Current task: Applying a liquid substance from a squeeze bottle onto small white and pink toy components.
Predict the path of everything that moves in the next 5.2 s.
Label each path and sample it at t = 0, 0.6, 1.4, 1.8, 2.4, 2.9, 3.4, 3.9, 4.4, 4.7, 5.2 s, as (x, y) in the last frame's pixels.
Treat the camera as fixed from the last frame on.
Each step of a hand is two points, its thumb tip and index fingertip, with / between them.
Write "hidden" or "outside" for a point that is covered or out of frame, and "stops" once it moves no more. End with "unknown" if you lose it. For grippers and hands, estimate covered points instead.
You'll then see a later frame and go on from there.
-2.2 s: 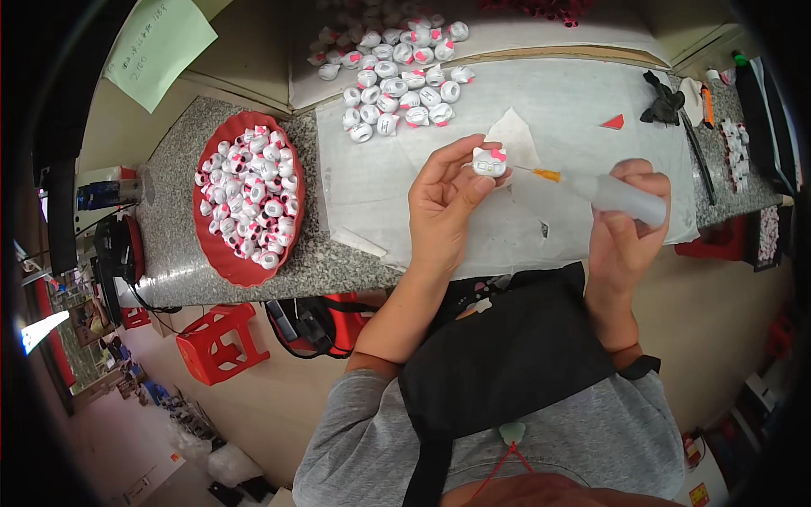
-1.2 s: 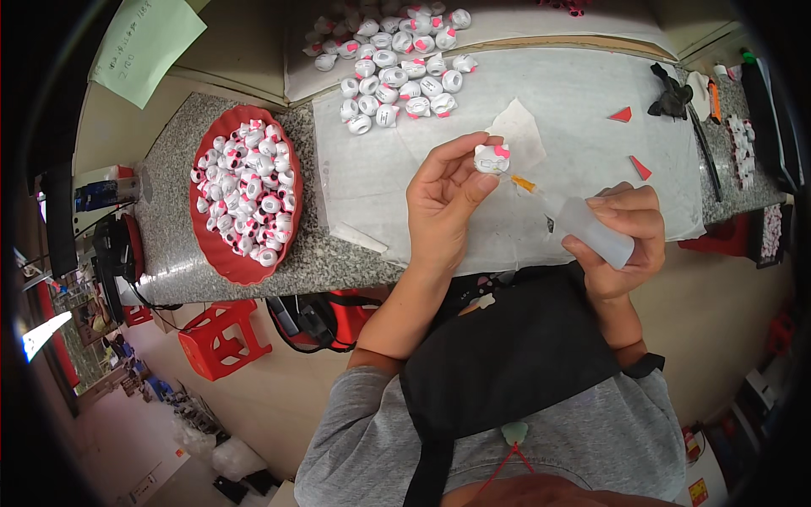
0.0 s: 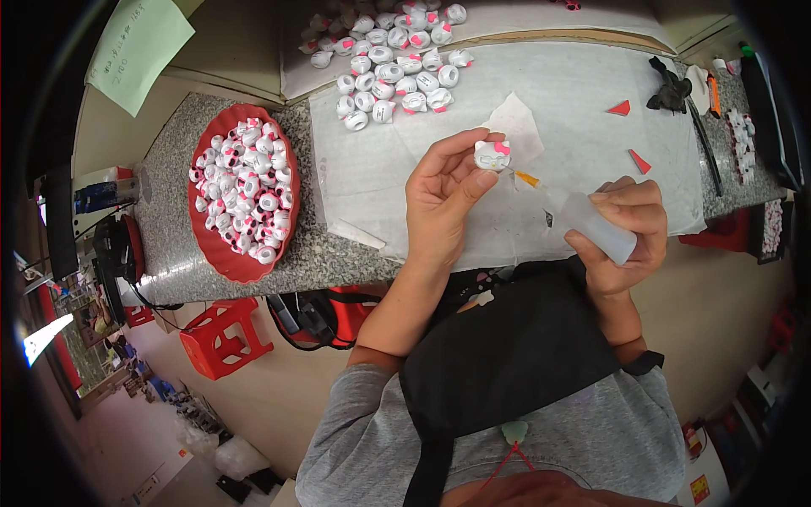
translucent squeeze bottle with orange needle tip: (590, 222) (586, 224) (620, 84) (589, 6) (589, 166) (574, 172) (558, 182) (569, 187) (570, 185) (569, 181) (534, 138)
white and pink toy cat head: (492, 155) (499, 160) (471, 153) (479, 151) (497, 154) (509, 163) (511, 174) (521, 186) (521, 176) (521, 173) (452, 142)
small pink and black toy glasses: hidden hidden hidden hidden (530, 175) (513, 172) (509, 187) (522, 197) (519, 188) (519, 185) (458, 151)
white tissue piece: (514, 123) (514, 123) (514, 123) (514, 123) (514, 123) (514, 123) (514, 123) (514, 123) (514, 123) (514, 123) (499, 150)
left hand: (493, 174)/(479, 130) (504, 181)/(490, 141) (478, 173)/(455, 137) (485, 170)/(467, 132) (499, 177)/(488, 138) (510, 183)/(505, 152) (502, 192)/(501, 157) (511, 203)/(513, 172) (510, 196)/(512, 160) (513, 192)/(514, 159) (442, 156)/(438, 128)
right hand: (561, 235)/(606, 211) (555, 236)/(599, 213) (612, 104)/(613, 73) (580, 14)/(588, 2) (548, 176)/(552, 164) (530, 177)/(536, 169) (518, 203)/(512, 154) (523, 202)/(523, 169) (529, 196)/(521, 160) (531, 191)/(522, 154) (529, 141)/(529, 126)

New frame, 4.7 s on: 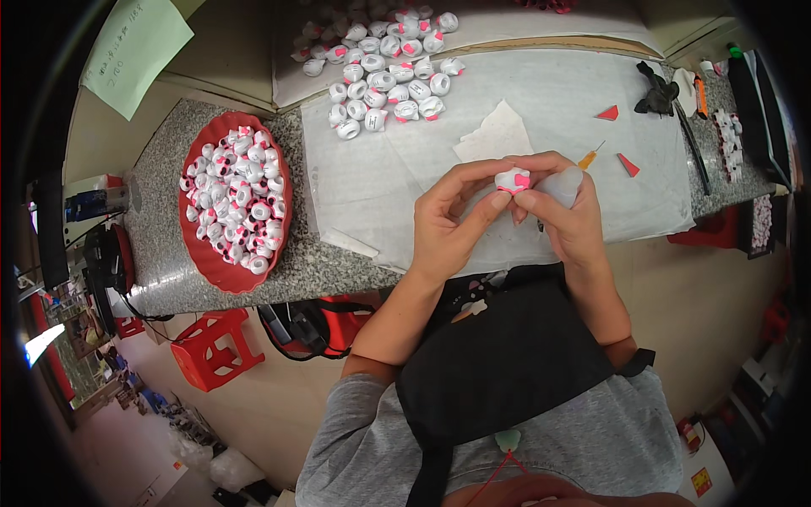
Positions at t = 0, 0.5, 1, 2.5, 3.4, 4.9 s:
translucent squeeze bottle with orange needle tip: (560, 186) (524, 145) (526, 214) (554, 177) (620, 164) (586, 230)
white and pink toy cat head: (513, 180) (444, 151) (468, 164) hidden hidden hidden
white and pink toy cat head: (375, 119) (375, 119) (375, 119) (364, 128) (486, 160) (489, 170)
small pink and black toy glasses: (511, 191) (450, 159) (474, 167) hidden hidden hidden
white tissue piece: (495, 136) (490, 158) (485, 154) (526, 165) stops
left hand: (505, 198)/(505, 166) (435, 165)/(430, 137) (472, 178)/(458, 150) (369, 147)/(358, 118) (482, 173)/(482, 138) (491, 189)/(477, 146)
right hand: (523, 197)/(514, 162) (519, 148)/(519, 133) (497, 179)/(500, 171) (554, 195)/(543, 145) (629, 176)/(631, 149) (558, 245)/(608, 218)

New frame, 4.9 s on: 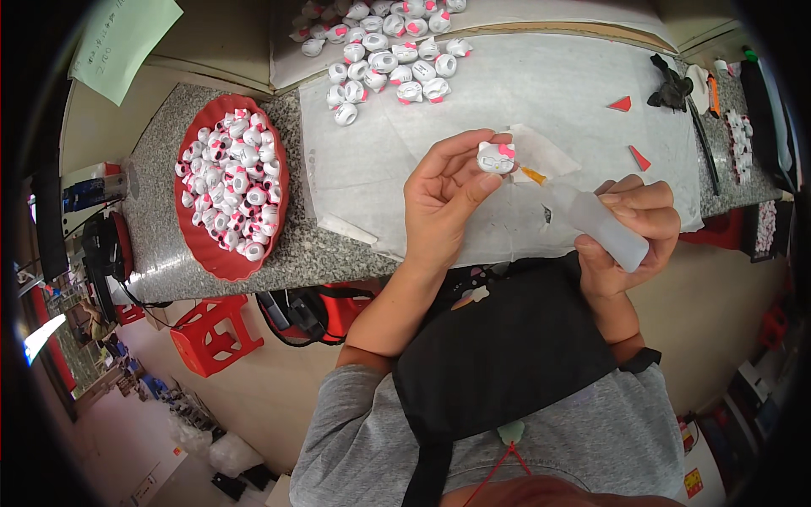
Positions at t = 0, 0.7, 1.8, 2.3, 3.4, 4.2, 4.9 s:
translucent squeeze bottle with orange needle tip: (598, 224) (594, 227) (596, 220) (586, 13) (601, 176) (569, 186) (572, 188)
white and pink toy cat head: (497, 156) (498, 160) (494, 155) (473, 150) (501, 156) (509, 172) (523, 190)
small pink and black toy glasses: hidden hidden hidden hidden (533, 178) (507, 183) (524, 201)
left hand: (498, 176)/(484, 130) (501, 182)/(488, 135) (493, 174)/(479, 130) (478, 170)/(461, 135) (498, 177)/(490, 139) (504, 189)/(503, 153) (514, 203)/(519, 174)
right hand: (567, 239)/(621, 213) (557, 245)/(616, 214) (565, 234)/(618, 209) (567, 18)/(565, 1) (553, 180)/(558, 172) (524, 194)/(530, 158) (528, 209)/(529, 172)

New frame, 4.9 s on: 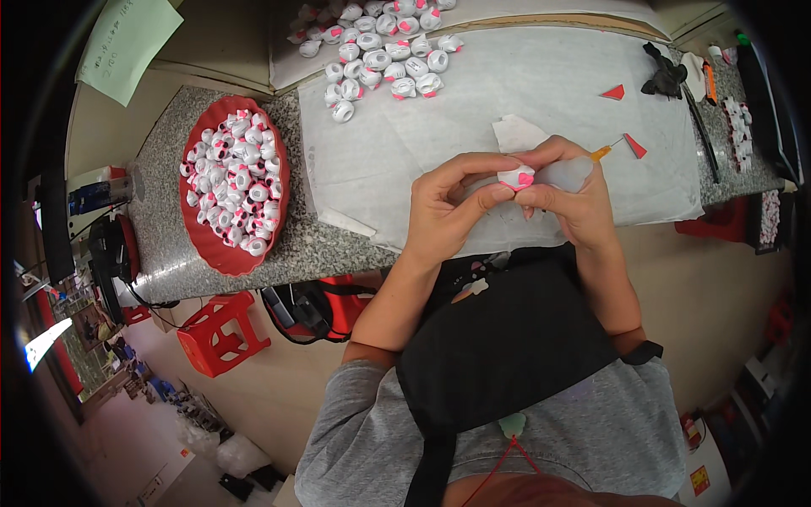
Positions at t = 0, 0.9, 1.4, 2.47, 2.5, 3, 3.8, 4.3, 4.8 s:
translucent squeeze bottle with orange needle tip: (565, 175) (573, 175) (545, 135) (605, 144) (603, 144) (588, 155) (594, 199) (578, 206) (586, 207)
white and pink toy cat head: (516, 177) (523, 176) (464, 146) (258, 181) (246, 183) hidden hidden hidden hidden
white and pink toy cat head: (428, 84) (428, 84) (428, 84) (428, 84) (428, 84) (444, 100) (475, 136) (471, 140) (477, 144)
small pink and black toy glasses: (517, 189) (490, 166) (475, 153) hidden hidden hidden hidden hidden hidden
white tissue piece: (518, 133) (518, 133) (524, 151) (532, 111) stops
left hand: (507, 191)/(511, 162) (519, 204)/(520, 171) (464, 165)/(452, 131) (291, 177)/(270, 162) (263, 183)/(243, 172) (434, 96)/(426, 75) (483, 157)/(459, 113) (480, 162)/(457, 118) (484, 167)/(460, 120)
right hand: (522, 196)/(522, 161) (535, 186)/(529, 158) (539, 136)/(534, 123) (572, 138)/(570, 114) (567, 138)/(564, 113) (579, 162)/(575, 124) (555, 224)/(618, 184) (538, 231)/(601, 189) (544, 226)/(613, 192)

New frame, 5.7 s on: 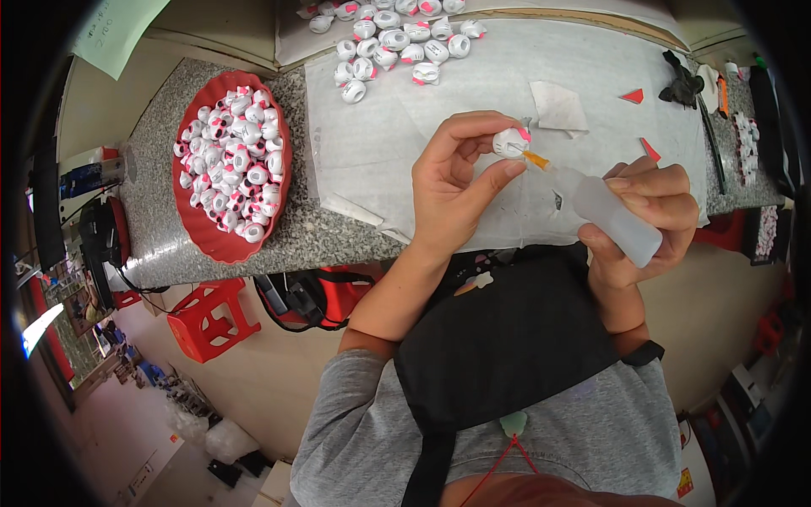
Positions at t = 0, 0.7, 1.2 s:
translucent squeeze bottle with orange needle tip: (607, 214) (633, 51) outside
white and pink toy cat head: (511, 142) (476, 124) (486, 123)
left hand: (519, 169)/(501, 123) (486, 147)/(461, 101) (492, 142)/(473, 100)
right hand: (559, 232)/(634, 200) (626, 67)/(621, 29) outside

